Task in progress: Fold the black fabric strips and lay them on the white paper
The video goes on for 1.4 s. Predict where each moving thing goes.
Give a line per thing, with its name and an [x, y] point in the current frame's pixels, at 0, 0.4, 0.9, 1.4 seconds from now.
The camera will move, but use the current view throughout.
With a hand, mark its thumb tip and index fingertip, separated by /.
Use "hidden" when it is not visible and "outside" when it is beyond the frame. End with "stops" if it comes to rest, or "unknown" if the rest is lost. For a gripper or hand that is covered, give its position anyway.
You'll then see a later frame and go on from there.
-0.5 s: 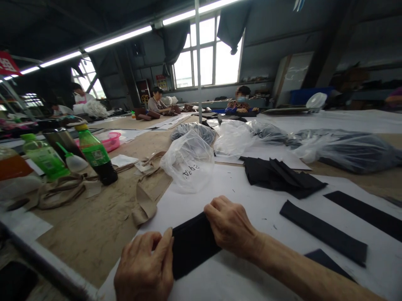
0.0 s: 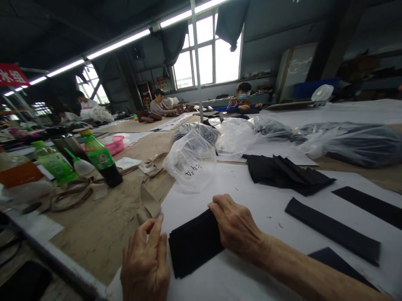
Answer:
folded black fabric strip: [196, 242] [195, 244] [202, 232] [197, 237]
left hand: [162, 237]/[163, 216] [178, 241]/[162, 215] stops
right hand: [223, 216]/[212, 214] [209, 225]/[193, 218] [192, 261]/[173, 239] [205, 245]/[182, 227]

